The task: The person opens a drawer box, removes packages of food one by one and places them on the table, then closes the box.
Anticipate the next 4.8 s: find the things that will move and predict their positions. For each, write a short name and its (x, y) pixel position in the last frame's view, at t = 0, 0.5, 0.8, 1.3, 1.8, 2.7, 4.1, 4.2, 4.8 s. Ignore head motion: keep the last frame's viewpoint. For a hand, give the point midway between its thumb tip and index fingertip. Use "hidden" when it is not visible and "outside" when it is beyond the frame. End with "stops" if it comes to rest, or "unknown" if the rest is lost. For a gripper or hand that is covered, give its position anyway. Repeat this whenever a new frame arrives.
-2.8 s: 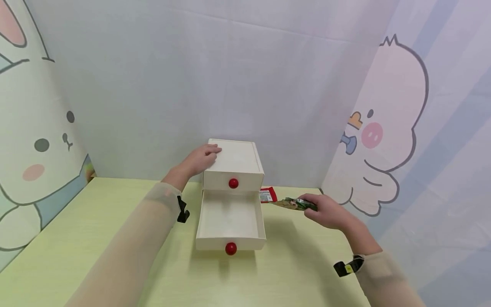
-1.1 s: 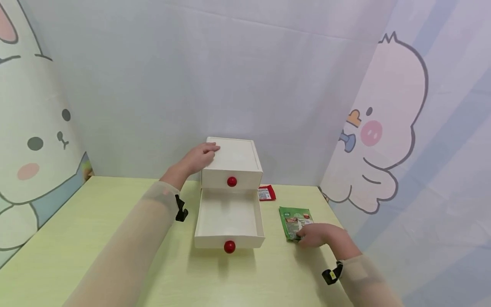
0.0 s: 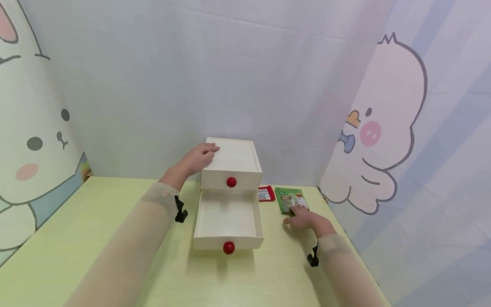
right hand: (288, 217) (286, 210) (286, 209) (286, 208) (287, 206) (278, 195) (227, 261) (225, 262) (223, 258)

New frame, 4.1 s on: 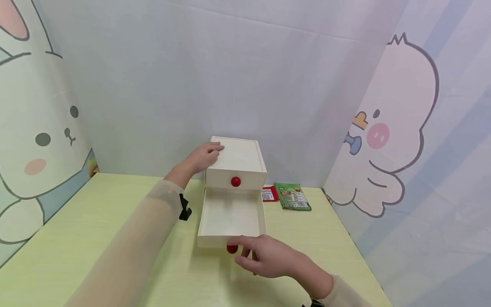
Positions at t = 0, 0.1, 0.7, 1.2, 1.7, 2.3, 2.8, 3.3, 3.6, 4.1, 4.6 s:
white middle drawer with red knob: (232, 219) (232, 219) (232, 219) (232, 219) (234, 217) (232, 215) (232, 213) (232, 211) (232, 209) (232, 207) (232, 203)
right hand: (230, 261) (228, 261) (226, 257) (226, 254) (227, 249) (227, 245) (227, 241) (226, 234) (226, 231) (227, 225) (226, 218)

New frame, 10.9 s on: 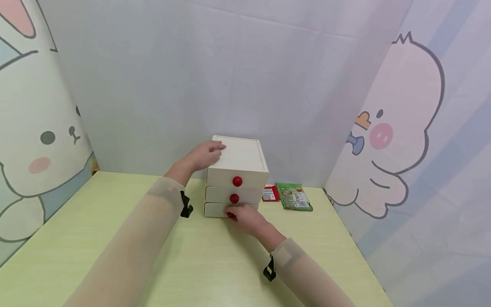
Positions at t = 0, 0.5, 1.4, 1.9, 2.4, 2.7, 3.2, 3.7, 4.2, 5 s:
white bottom drawer with red knob: (229, 210) (229, 210) (229, 214) (229, 217) (229, 219) (229, 219) (229, 222) (229, 226) (229, 230) (229, 233)
right hand: (226, 220) (226, 220) (225, 230) (225, 236) (225, 239) (226, 238) (226, 246) (226, 256) (225, 264) (223, 271)

